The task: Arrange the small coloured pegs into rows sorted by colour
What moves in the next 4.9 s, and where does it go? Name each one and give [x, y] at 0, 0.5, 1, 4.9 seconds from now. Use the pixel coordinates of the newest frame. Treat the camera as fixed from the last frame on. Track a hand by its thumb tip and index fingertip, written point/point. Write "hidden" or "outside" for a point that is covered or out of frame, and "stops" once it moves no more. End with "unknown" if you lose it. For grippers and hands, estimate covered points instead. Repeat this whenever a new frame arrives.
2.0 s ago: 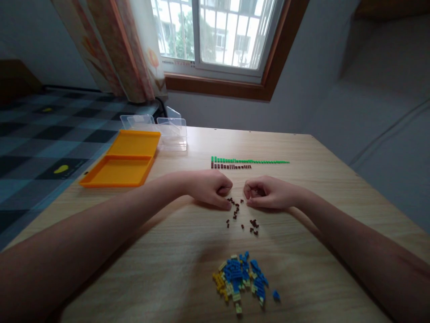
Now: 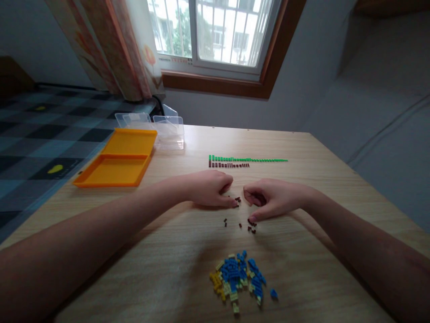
left hand: [237, 205]/[222, 195] [237, 204]/[222, 195] [234, 203]/[221, 195] [223, 193]/[225, 194]
right hand: [252, 223]/[260, 206] [251, 220]/[260, 205] [246, 216]/[258, 204] [268, 156]/[264, 156]

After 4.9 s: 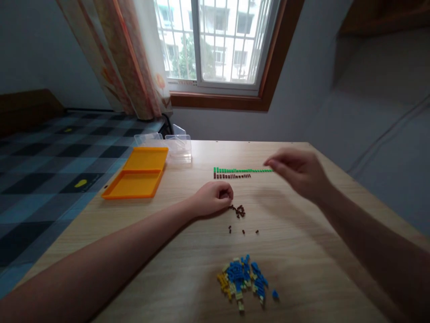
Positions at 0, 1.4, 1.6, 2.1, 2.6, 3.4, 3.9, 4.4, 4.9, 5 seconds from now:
small brown peg: hidden [258, 188] [258, 187] [254, 177] stops
small brown peg: hidden [230, 208] [229, 207] [230, 207] [230, 208] [230, 207] [230, 207] [232, 205] [246, 196] [246, 196]
right hand: [265, 169]/[262, 168] [261, 188]/[258, 190] [264, 188]/[259, 190] [258, 178]/[253, 179] [257, 177]/[251, 178] [258, 180]/[251, 179] [247, 206]/[241, 209] [242, 207]/[233, 207] [252, 193]/[245, 193] [250, 195]/[244, 196]

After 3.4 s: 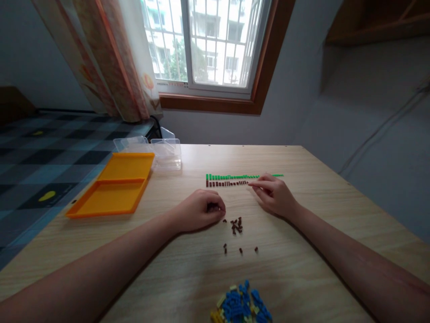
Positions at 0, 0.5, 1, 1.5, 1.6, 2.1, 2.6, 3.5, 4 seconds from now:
small brown peg: [225, 221] [225, 221] [227, 218] [242, 206] [242, 206] [254, 194] [255, 190] [252, 184] [251, 182]
right hand: [255, 188]/[248, 187] [245, 220]/[238, 223] [239, 221]/[228, 221] [249, 203]/[241, 203] [247, 205]/[241, 206] [255, 192]/[254, 194] [258, 191]/[256, 193] [256, 185]/[252, 186] [255, 184]/[250, 184]

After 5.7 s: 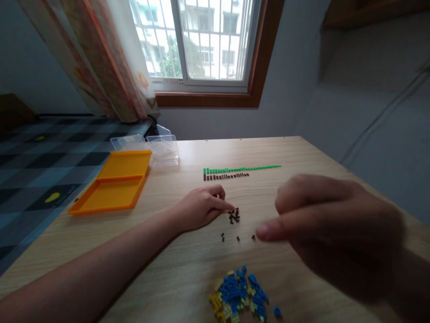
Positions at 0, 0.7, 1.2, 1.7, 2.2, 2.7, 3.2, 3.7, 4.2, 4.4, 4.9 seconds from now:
small brown peg: hidden [237, 210] [237, 210] [237, 208] [255, 190] [256, 185] [252, 175] stops
left hand: [226, 209]/[235, 212] [223, 208]/[236, 212] [218, 205]/[232, 208] [219, 211]/[232, 215] [223, 213]/[229, 215] stops
right hand: [278, 209]/[257, 225] [253, 199]/[243, 205] [253, 205]/[240, 209] [250, 206]/[236, 209] [260, 190]/[255, 192] [259, 184]/[256, 186] [253, 173]/[251, 175] stops

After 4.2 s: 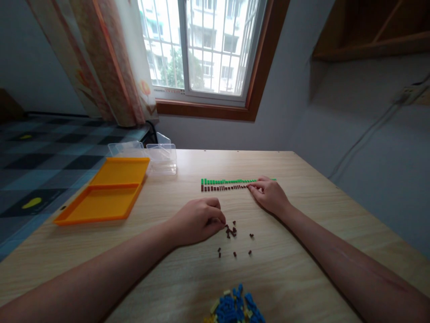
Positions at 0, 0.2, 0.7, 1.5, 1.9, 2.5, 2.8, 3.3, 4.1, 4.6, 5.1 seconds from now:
small brown peg: [252, 236] [252, 236] [252, 236] [252, 236] [248, 228] [246, 224] [245, 224] [262, 214] [257, 213] [252, 187] [252, 186]
small brown peg: hidden hidden hidden [228, 228] [225, 223] [223, 220] [224, 219] hidden hidden hidden hidden
right hand: [251, 186]/[247, 188] [251, 186]/[248, 186] [251, 186]/[247, 187] [255, 241]/[253, 241] [250, 230]/[247, 232] [251, 228]/[249, 226] [249, 226]/[246, 227] [265, 215]/[262, 216] [261, 214]/[258, 215] [254, 187]/[253, 188] [254, 186]/[252, 187]

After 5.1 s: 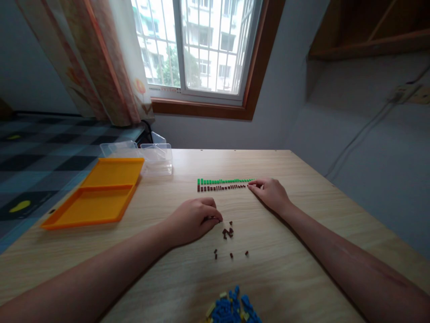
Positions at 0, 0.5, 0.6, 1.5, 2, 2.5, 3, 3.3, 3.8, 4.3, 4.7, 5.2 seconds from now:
small brown peg: [231, 223] [231, 223] [231, 223] [231, 223] [231, 223] [230, 224] [239, 217] [240, 219] [256, 196] [253, 187] stops
right hand: [251, 186]/[249, 186] [249, 186]/[247, 187] [249, 186]/[247, 187] [250, 187]/[247, 187] [244, 202]/[240, 203] [235, 225]/[231, 227] [243, 215]/[239, 216] [242, 219]/[241, 221] [256, 195]/[255, 196] [257, 187]/[252, 187] stops

